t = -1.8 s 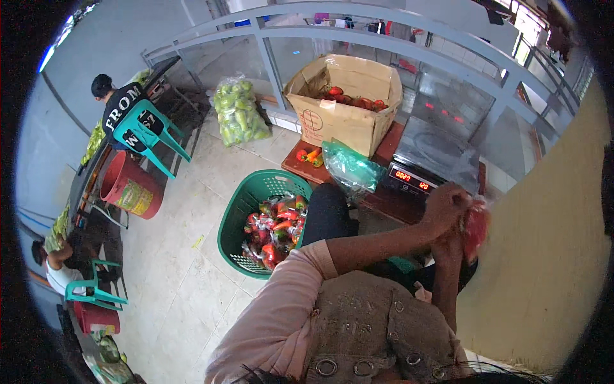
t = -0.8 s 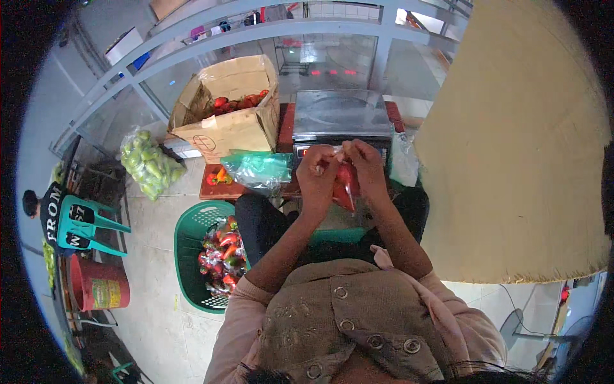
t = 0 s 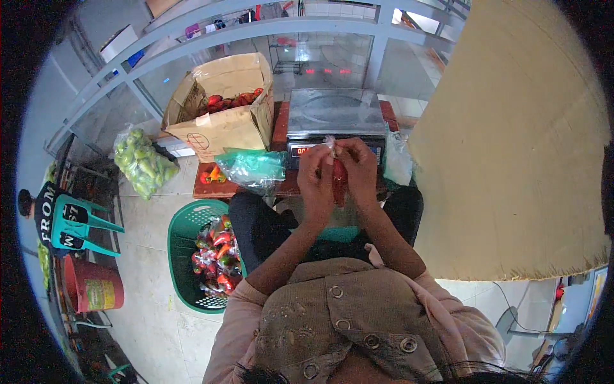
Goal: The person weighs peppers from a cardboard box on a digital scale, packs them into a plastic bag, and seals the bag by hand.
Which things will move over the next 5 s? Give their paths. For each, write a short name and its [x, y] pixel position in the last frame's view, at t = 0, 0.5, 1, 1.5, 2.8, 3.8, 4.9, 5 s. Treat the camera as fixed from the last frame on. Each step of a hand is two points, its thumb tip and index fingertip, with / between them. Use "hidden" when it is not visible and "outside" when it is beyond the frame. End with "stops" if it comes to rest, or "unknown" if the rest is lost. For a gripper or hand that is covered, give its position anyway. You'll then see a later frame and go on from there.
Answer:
clear bag of red peppers: [339, 180] [351, 180] [349, 187] [346, 188] [339, 196] [327, 195] [323, 199] [321, 198]
left hand: [329, 158]/[328, 151] [345, 168]/[342, 156] [340, 165]/[337, 160] [338, 165]/[335, 161] [340, 175]/[336, 169] [324, 163]/[321, 163] [313, 165]/[313, 179] [311, 164]/[313, 176]
right hand: [337, 151]/[338, 146] [349, 156]/[352, 150] [347, 163]/[350, 160] [345, 161]/[348, 158] [345, 168]/[347, 164] [332, 171]/[331, 167] [323, 184]/[322, 181] [322, 185]/[322, 183]

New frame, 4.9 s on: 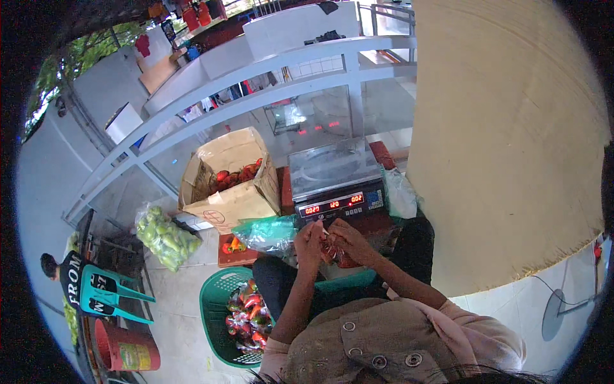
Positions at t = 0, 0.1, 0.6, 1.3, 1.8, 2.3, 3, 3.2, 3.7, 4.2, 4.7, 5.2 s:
clear bag of red peppers: [335, 251] [334, 250] [333, 233] [328, 243] [266, 266] hidden hidden hidden hidden hidden hidden hidden
green pack of plastic bags: [267, 233] [267, 233] [267, 233] [267, 233] [267, 233] [267, 233] [267, 233] [267, 233] [271, 226] [257, 231] [252, 228] [257, 232]
left hand: [319, 223]/[323, 235] [318, 222]/[323, 232] [315, 226]/[314, 216] [313, 235]/[319, 228] [244, 252]/[259, 246] [229, 305]/[237, 303] [261, 263]/[254, 258] [270, 265]/[263, 261] [275, 260]/[269, 256] [271, 263]/[261, 258] [282, 238]/[269, 227] [280, 243]/[274, 239]
right hand: [333, 237]/[332, 235] [332, 238]/[332, 236] [346, 216]/[339, 214] [345, 217]/[340, 218] [364, 213]/[361, 211] [354, 232]/[351, 232] [316, 243]/[318, 239] [303, 240]/[301, 234] [297, 234]/[298, 231] [283, 232]/[286, 228] [281, 232]/[288, 233] [289, 225]/[291, 228]

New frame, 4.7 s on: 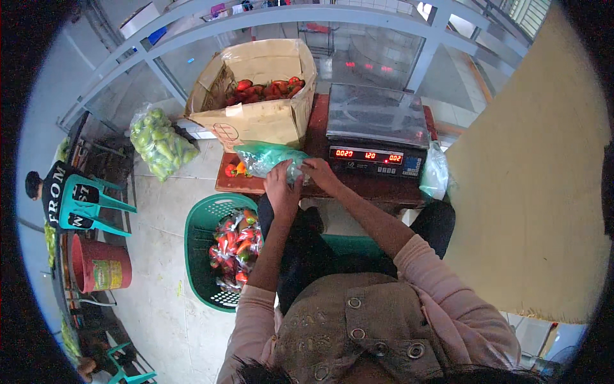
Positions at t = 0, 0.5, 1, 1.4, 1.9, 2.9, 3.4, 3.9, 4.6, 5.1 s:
empty clear plastic bag: hidden [303, 176] [306, 176] [333, 168] [367, 199] [351, 189] [341, 196] [356, 210] [360, 225] [357, 226]
green pack of plastic bags: [272, 159] [274, 163] [276, 161] [276, 163] [292, 168] [307, 180] stops
left hand: [299, 176]/[288, 160] [291, 179]/[287, 173] [300, 170]/[289, 157] [291, 175]/[281, 166] [299, 184]/[286, 171] [294, 166]/[296, 174] [281, 177]/[284, 184] [305, 199]/[301, 201] [357, 208]/[353, 205] [352, 208]/[345, 210]
right hand: [297, 168]/[304, 170] [309, 162]/[310, 166] [308, 166]/[310, 168] [357, 148]/[355, 147] [396, 168]/[390, 165] [403, 173]/[386, 169] [398, 178]/[393, 178] [419, 184]/[415, 189] [365, 213]/[365, 202] [366, 209]/[368, 203]

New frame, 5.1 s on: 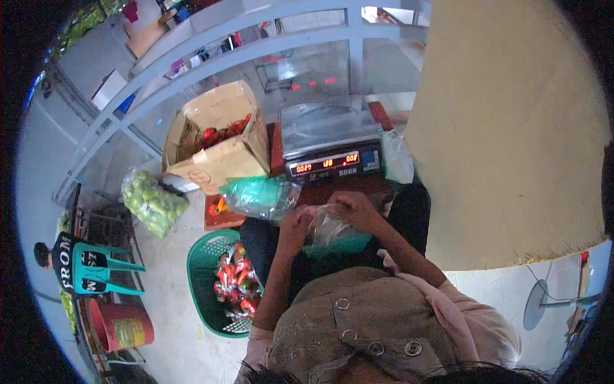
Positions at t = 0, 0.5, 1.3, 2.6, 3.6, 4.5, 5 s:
empty clear plastic bag: [328, 228] [334, 225] [338, 225] [335, 217] [325, 195] [343, 223] [337, 219]
left hand: [318, 212]/[314, 216] [312, 205]/[310, 216] [319, 206]/[315, 220] [315, 201]/[312, 206] [311, 177]/[317, 182] [325, 198]/[321, 198] [313, 197]/[312, 199]
right hand: [332, 209]/[333, 204] [332, 204]/[335, 194] [341, 197]/[341, 202] [340, 197]/[342, 201] [340, 178]/[327, 161] [354, 181]/[349, 176] [357, 186]/[355, 185]

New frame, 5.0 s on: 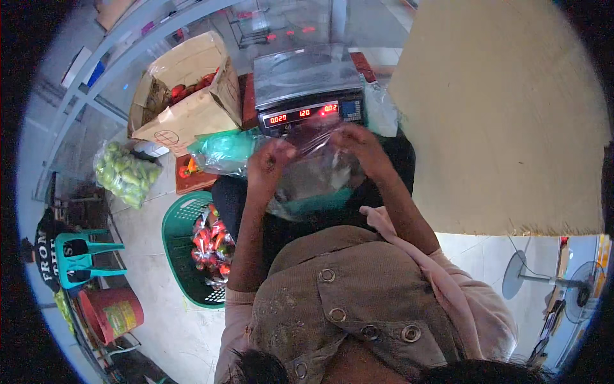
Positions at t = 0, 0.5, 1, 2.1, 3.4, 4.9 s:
empty clear plastic bag: [315, 173] [319, 167] [313, 184] [306, 185] [306, 174] [300, 152]
left hand: [287, 149]/[287, 151] [270, 162]/[270, 163] [306, 163]/[302, 160] [300, 150]/[292, 163] [289, 157]/[294, 166] [274, 164]/[272, 161]
right hand: [337, 137]/[334, 136] [386, 118]/[388, 117] [315, 162]/[317, 154] [302, 169]/[305, 152] [319, 159]/[322, 153] [320, 158]/[318, 142]

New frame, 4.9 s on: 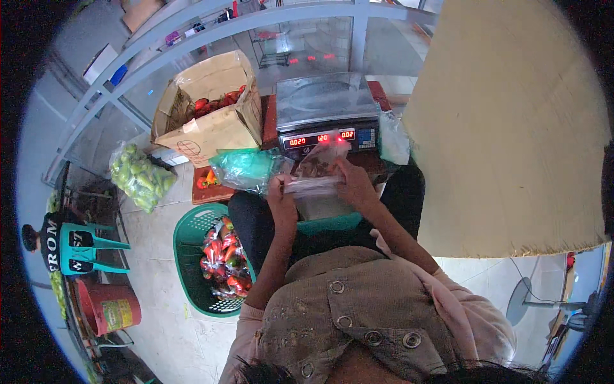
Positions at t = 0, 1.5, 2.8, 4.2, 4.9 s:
empty clear plastic bag: [318, 175] [323, 178] [321, 178] [349, 188] [341, 185]
left hand: [292, 184]/[291, 181] [299, 181]/[294, 178] [291, 181]/[291, 172] [332, 180]/[331, 174] [326, 179]/[323, 174]
right hand: [336, 181]/[336, 166] [350, 176]/[345, 167] [352, 175]/[352, 157] [208, 118]/[208, 116] [217, 137]/[214, 135]

